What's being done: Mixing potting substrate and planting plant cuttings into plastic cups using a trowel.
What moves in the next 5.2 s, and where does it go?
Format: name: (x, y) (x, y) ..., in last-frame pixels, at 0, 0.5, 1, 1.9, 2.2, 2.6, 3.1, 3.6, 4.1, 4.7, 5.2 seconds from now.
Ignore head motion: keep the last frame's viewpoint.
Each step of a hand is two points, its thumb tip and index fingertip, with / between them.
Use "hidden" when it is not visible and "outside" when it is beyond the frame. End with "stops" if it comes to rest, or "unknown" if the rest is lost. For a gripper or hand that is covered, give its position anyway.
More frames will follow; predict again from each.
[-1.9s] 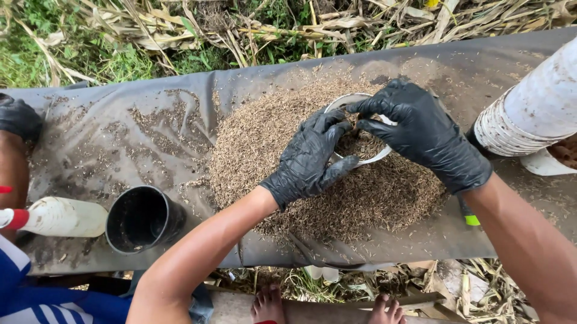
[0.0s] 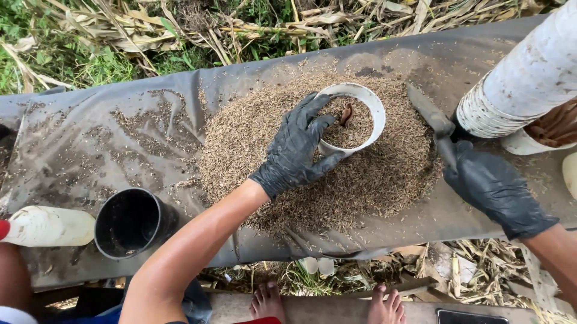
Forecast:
metal trowel with green-tipped handle: (440, 129) (438, 103) (414, 101) (391, 92) stops
left hand: (342, 153)/(334, 119) (352, 157)/(352, 107) (348, 158)/(351, 109) (340, 157)/(332, 130) (345, 161)/(329, 139) (343, 156)/(332, 147) (342, 158)/(331, 150) (342, 159)/(333, 148) (342, 159)/(330, 149) (342, 159)/(329, 150) (347, 154)/(335, 142)
right hand: (472, 159)/(455, 145) (454, 146)/(458, 129) (451, 121)/(419, 102) (356, 152)/(355, 140) (351, 160)/(359, 149) (358, 156)/(368, 140) (351, 154)/(364, 147) (347, 158)/(354, 144) (357, 153)/(359, 143) (356, 144)/(370, 148) (355, 152)/(369, 140)

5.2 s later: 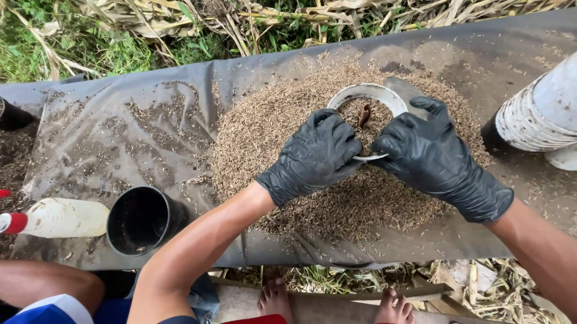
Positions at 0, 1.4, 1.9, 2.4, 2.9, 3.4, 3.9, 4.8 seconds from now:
white plastic cup with substrate and cutting: (367, 121) (369, 121) (360, 138) (358, 136) (358, 134) (356, 135) (360, 136) (354, 140)
left hand: (364, 162)/(352, 148) (358, 163)/(355, 167) (341, 159)/(334, 154) (341, 169)/(335, 172) (332, 164)/(337, 164) (346, 174)/(343, 161) (354, 177)/(348, 165) (338, 175)/(345, 173)
right hand: (373, 159)/(389, 148) (372, 157)/(387, 147) (359, 177)/(377, 153) (367, 171)/(377, 158) (365, 185)/(379, 164) (367, 172)/(379, 164) (369, 175)/(381, 162) (365, 181)/(384, 162)

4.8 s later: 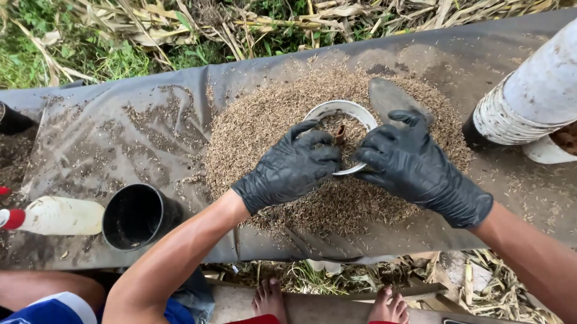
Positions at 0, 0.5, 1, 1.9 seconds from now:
left hand: (326, 171)/(333, 169) (321, 171)/(321, 158) (339, 170)/(342, 164) (342, 185)/(335, 171)
right hand: (352, 175)/(369, 157) (391, 138)/(374, 133) (361, 165)/(349, 158) (356, 176)/(370, 169)

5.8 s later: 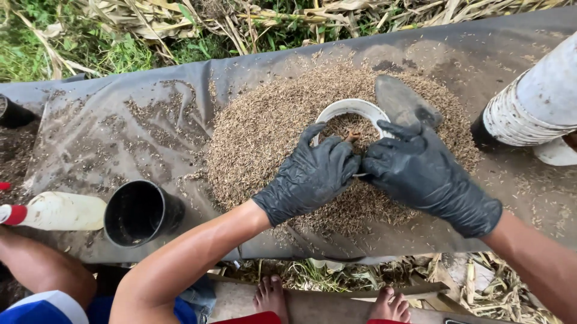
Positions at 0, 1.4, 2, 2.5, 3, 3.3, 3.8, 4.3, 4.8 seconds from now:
left hand: (352, 165)/(349, 160) (348, 175)/(337, 164) (346, 171)/(334, 170) (348, 178)/(339, 159) (351, 177)/(342, 159) (353, 176)/(345, 152) (352, 182)/(340, 130) (355, 187)/(351, 128) (355, 184)/(357, 122)
right hand: (372, 163)/(369, 167) (368, 171)/(374, 162) (359, 158)/(379, 167) (359, 174)/(370, 161) (354, 174)/(364, 164) (361, 181)/(357, 161) (370, 175)/(361, 141) (370, 171)/(358, 136) (374, 170)/(348, 122)

